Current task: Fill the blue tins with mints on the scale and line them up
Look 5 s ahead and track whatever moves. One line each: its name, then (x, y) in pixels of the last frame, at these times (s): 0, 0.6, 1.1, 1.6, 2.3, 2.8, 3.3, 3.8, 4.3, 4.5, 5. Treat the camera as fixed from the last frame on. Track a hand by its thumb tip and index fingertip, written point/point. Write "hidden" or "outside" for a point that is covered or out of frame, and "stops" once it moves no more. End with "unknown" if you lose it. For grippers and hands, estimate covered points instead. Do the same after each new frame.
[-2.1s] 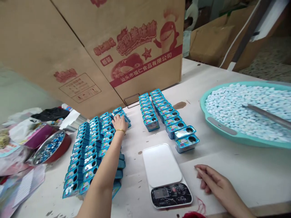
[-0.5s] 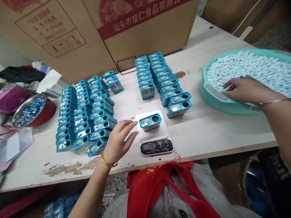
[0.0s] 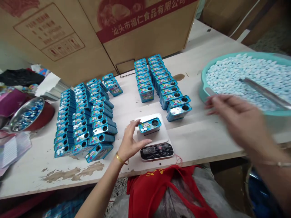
handful of white mints: hidden (169, 135) (166, 133) (182, 139) (185, 147) (175, 150) (173, 142) (178, 147) (179, 150) (179, 151) (180, 155)
left hand: (150, 140)/(142, 120) (150, 136)/(161, 134) (145, 133)/(149, 125) (149, 133)/(142, 119) (133, 132)/(130, 122) (173, 153)/(178, 148) (163, 134)/(166, 131) (158, 130)/(162, 127) (197, 172)/(192, 175) (194, 175)/(192, 177) (168, 141)/(166, 131)

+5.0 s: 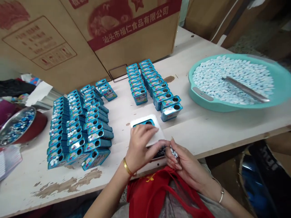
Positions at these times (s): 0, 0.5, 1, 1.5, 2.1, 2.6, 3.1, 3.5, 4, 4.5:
blue mint tin: (144, 124) (144, 124) (144, 124) (144, 124) (140, 98) (141, 102) stops
blue mint tin: (109, 94) (109, 94) (109, 94) (109, 94) (109, 94) (107, 93) (148, 128) (146, 130) stops
handful of white mints: (174, 153) (168, 152) (189, 150) (186, 151) (181, 150) (183, 147) (185, 159) (188, 171) hidden hidden
left hand: (162, 141)/(160, 131) (159, 138)/(160, 136) (132, 125)/(132, 122) (133, 125)/(134, 123) (142, 102)/(141, 94) (109, 92)/(110, 92) (149, 130)/(147, 128) (133, 136)/(131, 132) (134, 160)/(133, 156) (134, 162)/(134, 158)
right hand: (171, 141)/(164, 146) (166, 140)/(159, 147) (185, 139)/(185, 145) (183, 139)/(182, 147) (177, 138)/(177, 148) (180, 139)/(180, 146) (182, 152)/(180, 150) (187, 172)/(185, 163) (180, 175)/(177, 168) (157, 135)/(158, 132)

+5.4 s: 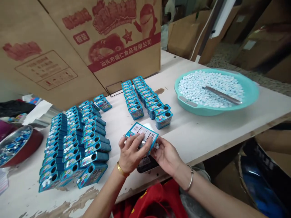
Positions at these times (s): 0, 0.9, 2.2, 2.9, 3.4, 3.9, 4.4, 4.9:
blue mint tin: (142, 136) (141, 134) (141, 135) (141, 135) (141, 135) (141, 135) (137, 116) (140, 118)
handful of white mints: (156, 145) (164, 145) (171, 158) (171, 167) (174, 161) (175, 156) (177, 152) (163, 143)
left hand: (144, 142)/(151, 138) (143, 139)/(137, 131) (170, 166)/(172, 164) (163, 154)/(163, 148) (189, 183)/(185, 180) (184, 181)/(179, 173) (138, 120)/(136, 113) (115, 106)/(111, 101)
right hand: (156, 137)/(156, 136) (163, 139)/(159, 136) (168, 153)/(163, 147) (167, 154)/(165, 163) unknown

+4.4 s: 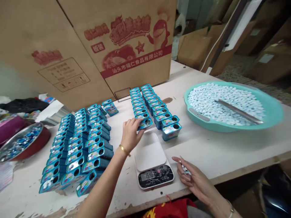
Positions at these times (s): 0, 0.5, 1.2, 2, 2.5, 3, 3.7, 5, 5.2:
blue mint tin: (111, 109) (111, 109) (115, 127) (128, 158) (128, 158) (127, 157) (130, 168) (128, 157) (130, 156)
handful of white mints: (186, 170) (170, 157) (161, 164) (172, 199) (170, 205) (148, 183) (152, 174) (159, 173) (164, 176)
left hand: (145, 129)/(143, 121) (123, 112)/(119, 107) (114, 127)/(113, 128) (171, 206)/(174, 196) (170, 207)/(169, 202) (130, 165)/(115, 152) (130, 176)/(135, 175) (130, 165)/(121, 151) (119, 167)/(110, 151)
right hand: (180, 158)/(174, 159) (163, 146)/(160, 150) (155, 156)/(151, 156) (166, 183)/(159, 180) (161, 190)/(159, 189) (146, 172)/(141, 170) (148, 160)/(145, 156) (158, 164)/(154, 160) (162, 167)/(157, 162)

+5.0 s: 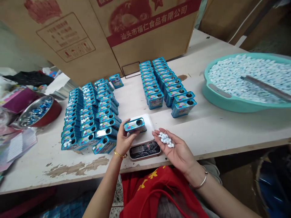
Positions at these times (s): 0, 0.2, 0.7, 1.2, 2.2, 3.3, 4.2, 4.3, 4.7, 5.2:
handful of white mints: (166, 139) (170, 143) (174, 145) (165, 148) (166, 142) (177, 148) (176, 148) (177, 148) (175, 148) (174, 148)
left hand: (138, 132)/(130, 121) (129, 132)/(120, 118) (119, 129)/(119, 121) (158, 150)/(163, 138) (139, 124)/(142, 121) (137, 124)/(140, 123) (123, 123)/(125, 121) (124, 123)/(126, 122) (126, 124)/(129, 123) (138, 124)/(138, 116)
right hand: (166, 133)/(162, 129) (169, 135)/(165, 132) (174, 138)/(169, 134) (164, 137)/(159, 134) (165, 135)/(159, 132) (176, 141)/(171, 137) (175, 141)/(170, 136) (175, 141)/(171, 136) (174, 141)/(169, 137) (172, 141)/(167, 137)

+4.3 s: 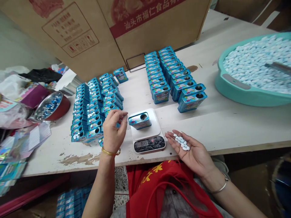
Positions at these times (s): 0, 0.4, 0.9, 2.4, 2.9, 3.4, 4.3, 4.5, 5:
blue mint tin: (140, 121) (140, 121) (141, 120) (161, 98) stops
blue mint tin: (121, 75) (121, 75) (121, 75) (119, 79) (141, 119) (140, 121) (140, 119) (154, 109) (165, 106)
handful of white mints: (181, 142) (180, 142) (179, 142) hidden (179, 153) (183, 164) (177, 150) (180, 148) (186, 149)
left hand: (127, 117)/(129, 115) (129, 118)/(132, 117) (141, 118)/(141, 109) (119, 79)/(118, 75) (143, 126)/(143, 114) (179, 162)/(178, 157) (147, 125)/(142, 111) (156, 112)/(154, 102) (157, 115)/(153, 104)

